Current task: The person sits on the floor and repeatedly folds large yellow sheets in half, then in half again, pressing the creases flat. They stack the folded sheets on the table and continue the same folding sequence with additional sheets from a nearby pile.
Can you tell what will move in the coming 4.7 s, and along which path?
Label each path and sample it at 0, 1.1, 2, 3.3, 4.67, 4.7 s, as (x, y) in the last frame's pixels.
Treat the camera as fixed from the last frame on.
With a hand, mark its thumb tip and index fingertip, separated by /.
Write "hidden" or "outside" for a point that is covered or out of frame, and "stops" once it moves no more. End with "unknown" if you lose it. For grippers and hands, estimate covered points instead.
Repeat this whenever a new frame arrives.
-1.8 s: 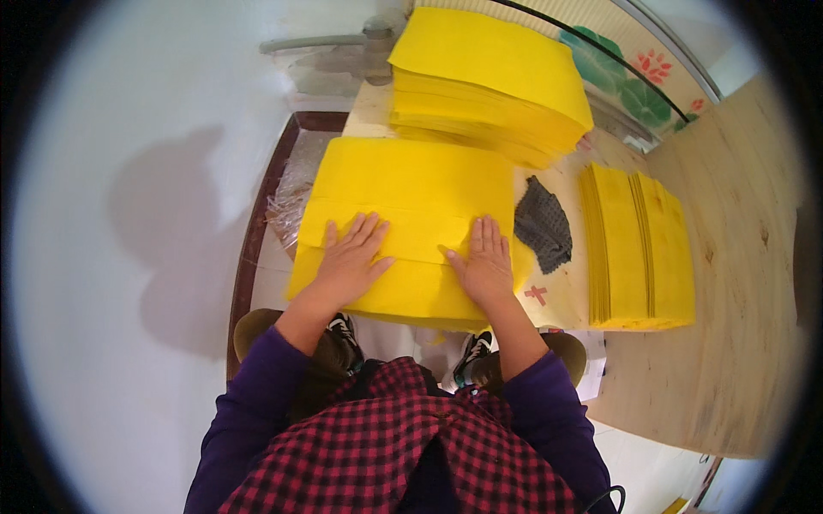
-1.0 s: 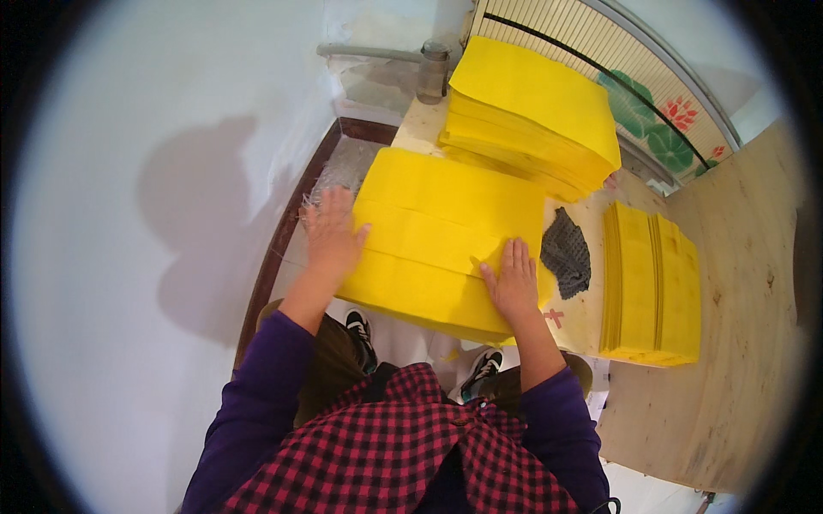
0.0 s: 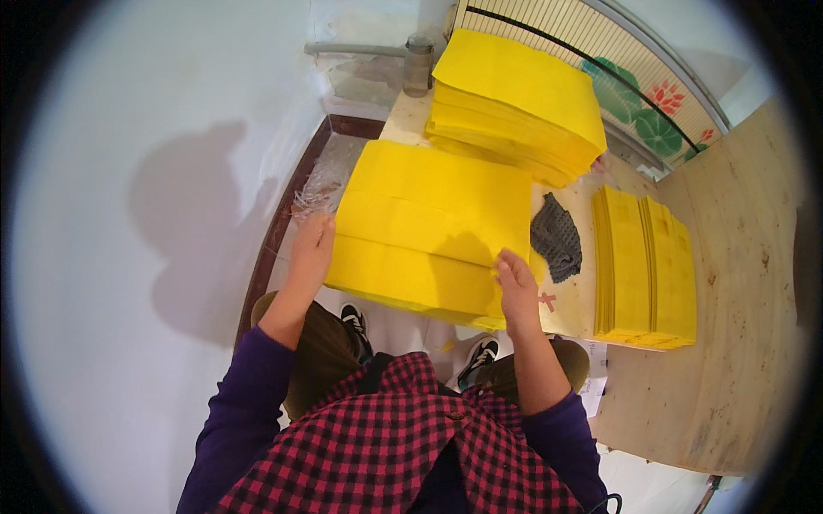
left hand: (336, 231)/(329, 215) (344, 195)/(353, 200) (360, 173)/(363, 166) (343, 183)/(359, 168) (419, 224)/(421, 189) (420, 224)/(421, 190)
right hand: (497, 266)/(502, 253) (535, 237)/(531, 237) (533, 206)/(533, 203) (525, 247)/(521, 240) (525, 231)/(534, 218) (521, 232)/(534, 216)

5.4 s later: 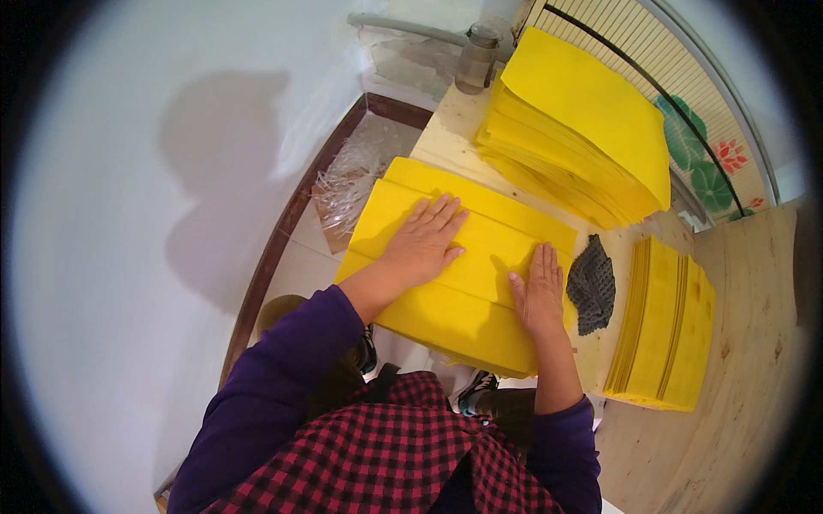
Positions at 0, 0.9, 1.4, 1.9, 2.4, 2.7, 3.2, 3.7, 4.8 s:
right hand: (509, 276)/(541, 246) (504, 274)/(536, 245) (476, 257)/(512, 231) (514, 262)/(551, 246) (480, 249)/(510, 220) (480, 259)/(508, 228) (526, 267)/(561, 251) (484, 261)/(510, 232) (551, 255)/(556, 245)

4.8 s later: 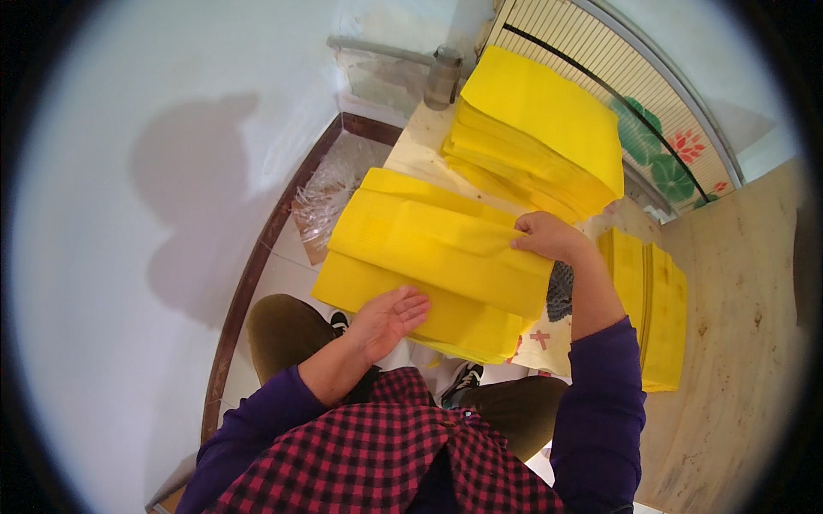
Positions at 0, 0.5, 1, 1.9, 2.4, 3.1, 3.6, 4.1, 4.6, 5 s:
folded yellow sheet: (444, 244) (474, 311) (590, 323) (619, 310) stops
left hand: (401, 285)/(416, 285) (417, 268)/(435, 261) (581, 273)/(585, 268) (615, 254)/(616, 255) (620, 255)/(611, 235) (606, 309)/(601, 307) (615, 312)/(605, 310) (604, 322)/(596, 312) (434, 328)/(442, 302) (428, 328)/(438, 309)
right hand: (514, 247)/(519, 239) (540, 349)/(541, 343) (606, 388)/(609, 383) (629, 358)/(638, 355) (626, 367)/(634, 361) (591, 393)/(589, 396) (587, 384)/(587, 389) (570, 403)/(570, 403) (533, 392)/(534, 390) (511, 389)/(512, 384)

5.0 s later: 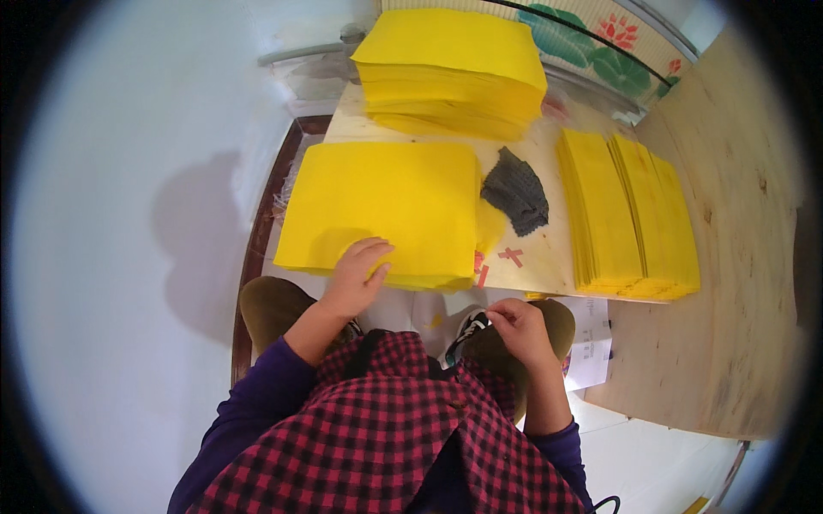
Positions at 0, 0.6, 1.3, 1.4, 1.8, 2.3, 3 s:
left hand: (383, 267)/(386, 246) (327, 265)/(325, 242) (452, 280)/(454, 250) (451, 279)/(454, 249) (442, 269)/(446, 248) (419, 246)/(419, 243) (405, 231)/(407, 228)
right hand: (490, 315)/(492, 310) (483, 277)/(485, 267) (496, 297)/(498, 288) (494, 298)/(496, 289) (477, 301)/(479, 292) (464, 304)/(463, 297) (463, 304)/(463, 295)

